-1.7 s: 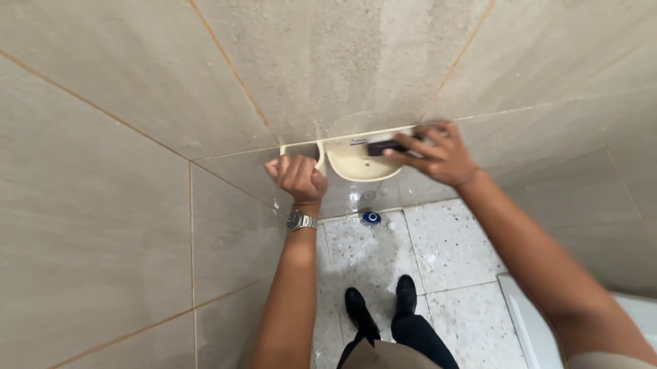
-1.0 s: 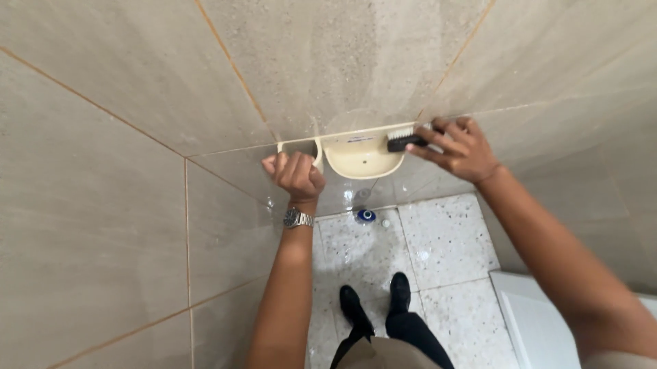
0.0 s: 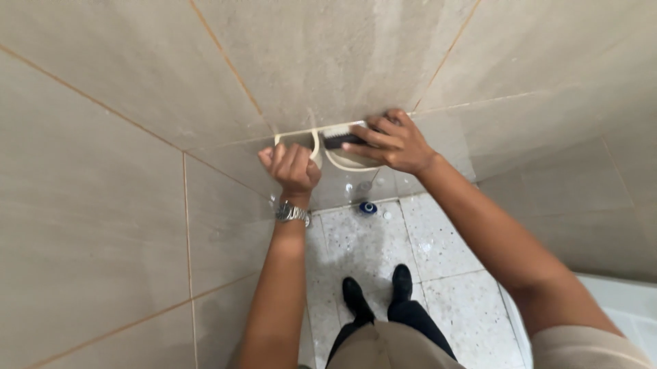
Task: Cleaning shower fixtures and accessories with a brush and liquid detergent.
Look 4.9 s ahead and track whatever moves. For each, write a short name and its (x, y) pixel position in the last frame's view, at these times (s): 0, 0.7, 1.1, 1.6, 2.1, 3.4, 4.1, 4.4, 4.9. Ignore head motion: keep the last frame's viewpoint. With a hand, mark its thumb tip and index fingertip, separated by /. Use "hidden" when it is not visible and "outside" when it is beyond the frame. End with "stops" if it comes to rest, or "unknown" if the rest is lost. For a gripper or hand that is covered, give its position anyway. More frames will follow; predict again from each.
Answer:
black scrub brush with white bristles: (347, 138) (342, 132) (344, 144) (329, 153) (361, 138) (360, 138) (370, 135) (364, 138) (360, 136)
left hand: (304, 154)/(305, 162) (302, 153)/(305, 155) (348, 165)/(334, 151) (346, 155)/(316, 159) (378, 130)/(339, 138) (377, 130)/(340, 143) (379, 125)/(340, 134) (386, 130)/(346, 134) (382, 129)/(346, 134)
right hand: (375, 146)/(353, 145) (369, 148)/(346, 141) (344, 162)/(339, 149) (407, 153)/(396, 146) (504, 110)/(487, 117) (423, 150)/(417, 155) (419, 139)/(410, 145) (426, 141)/(414, 146) (425, 135)/(415, 140)

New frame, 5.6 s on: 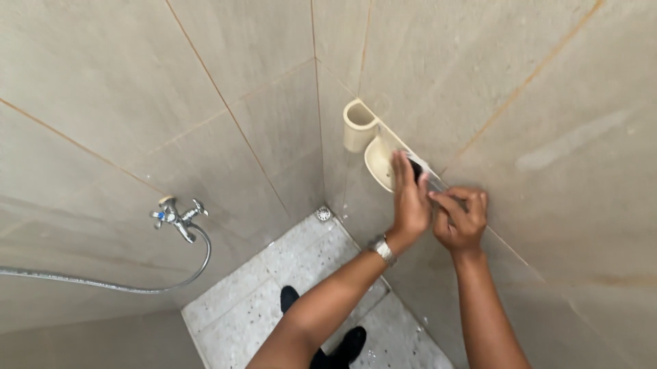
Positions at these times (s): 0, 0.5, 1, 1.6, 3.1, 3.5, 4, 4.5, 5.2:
black scrub brush with white bristles: (415, 168) (417, 170) (412, 168) (390, 145) (391, 140) (406, 149) (391, 159) (391, 148) (390, 182)
left hand: (424, 166)/(398, 144) (427, 164)/(400, 146) (399, 180)/(398, 142) (398, 155)/(380, 134) (400, 170)/(387, 157) (406, 175)/(396, 166) (403, 165)/(388, 148) (400, 164)/(386, 150) (387, 187)/(403, 181)
right hand: (447, 194)/(434, 189) (450, 198)/(438, 193) (451, 198)/(437, 192) (444, 196)/(433, 196) (440, 207)/(429, 206) (437, 205)/(426, 203) (431, 190)/(425, 173) (430, 194)/(428, 178) (447, 227)/(440, 213)

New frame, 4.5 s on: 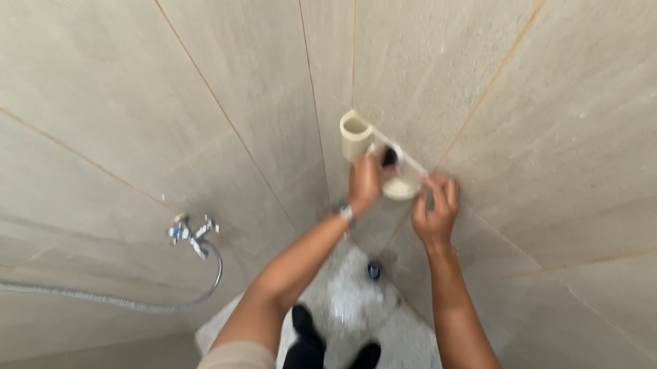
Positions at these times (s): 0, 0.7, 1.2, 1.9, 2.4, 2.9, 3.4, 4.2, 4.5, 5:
black scrub brush with white bristles: (389, 157) (387, 187) (399, 213) (371, 219) (385, 224) (404, 257) (401, 267) (392, 244) (365, 231) (368, 218)
left hand: (397, 172)/(384, 159) (384, 192)/(399, 186) (382, 207)/(397, 202) (349, 176)/(350, 178) (348, 181)/(344, 184) (343, 183)/(340, 186) (343, 185)/(339, 190) (339, 178)/(338, 182) (328, 177)/(328, 179) (321, 176)/(321, 178)
right hand: (424, 197)/(421, 182) (439, 229)/(432, 214) (399, 216)/(404, 207) (376, 233)/(379, 220) (395, 246)/(380, 223) (384, 257)/(410, 256) (381, 265)/(408, 269) (377, 253)/(390, 234) (364, 243)/(362, 224) (377, 233)/(355, 213)

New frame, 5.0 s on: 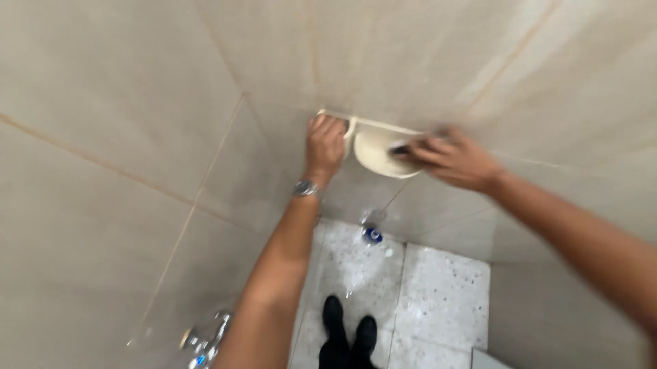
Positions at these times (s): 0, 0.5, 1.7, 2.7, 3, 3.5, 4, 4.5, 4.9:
black scrub brush with white bristles: (407, 150) (398, 129) hidden (379, 94) (383, 118) (368, 172) (420, 198) (393, 189) (322, 176)
left hand: (338, 129)/(339, 130) (345, 124)/(345, 126) (352, 144)/(351, 140) (381, 146)/(367, 125) (370, 153)/(378, 139) (329, 200)/(314, 170) (351, 204)/(313, 177) (358, 198)/(309, 170) (355, 191)/(309, 159)
right hand: (422, 161)/(391, 151) (411, 144)/(384, 131) (371, 111)/(382, 110) (380, 110)/(388, 108) (380, 117)/(388, 113) (383, 184)/(377, 157) (428, 216)/(434, 196) (406, 195)/(410, 168) (316, 157)/(325, 151)

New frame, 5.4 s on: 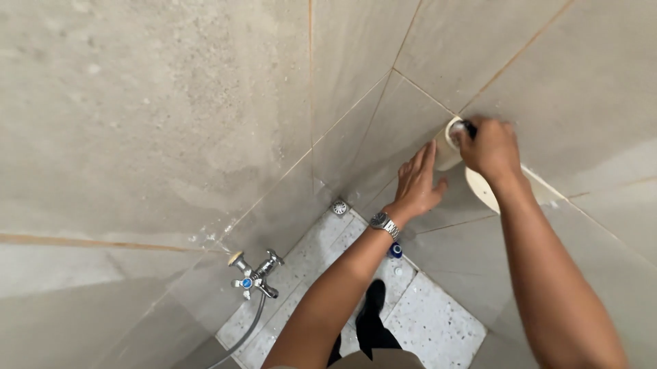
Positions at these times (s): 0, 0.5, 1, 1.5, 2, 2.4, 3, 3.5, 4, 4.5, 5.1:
black scrub brush with white bristles: (464, 129) (474, 128) (466, 127) (473, 131) (462, 143) (470, 141) (459, 137) (467, 128) (467, 134) (470, 123) (467, 131)
left hand: (444, 184)/(430, 141) (447, 191)/(431, 143) (445, 187)/(430, 134) (448, 188)/(439, 137) (441, 196)/(433, 147) (442, 194)/(431, 145) (439, 192)/(426, 144) (438, 187)/(426, 140) (438, 190)/(424, 142) (443, 188)/(429, 140) (448, 140)/(451, 108)
right hand: (457, 132)/(465, 128) (460, 126)/(466, 128) (462, 135)/(460, 127) (484, 137)/(471, 132) (479, 147)/(464, 147) (488, 138)/(463, 135) (475, 141)/(460, 143) (480, 131)/(467, 134) (460, 147)/(464, 134) (466, 120)/(474, 110) (485, 145)/(465, 141)

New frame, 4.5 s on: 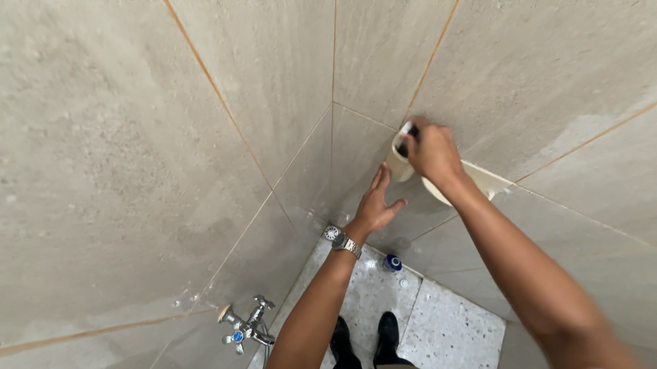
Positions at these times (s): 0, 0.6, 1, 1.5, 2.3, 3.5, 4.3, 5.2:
black scrub brush with white bristles: (408, 139) (406, 147) (390, 146) (384, 137) (376, 134) (384, 128) (370, 132) (369, 125)
left hand: (405, 200)/(382, 159) (393, 158)/(386, 131) (396, 160)/(391, 135) (398, 141)/(379, 127) (376, 139)/(370, 134) (392, 133)/(377, 127) (375, 137)/(358, 112) (373, 137)/(364, 124)
right hand: (403, 138)/(408, 127) (424, 157)/(406, 156) (410, 159)/(399, 157) (524, 150)/(512, 146) (531, 147)/(527, 154) (428, 191)/(425, 192) (434, 184)/(431, 184) (427, 180)/(423, 181)

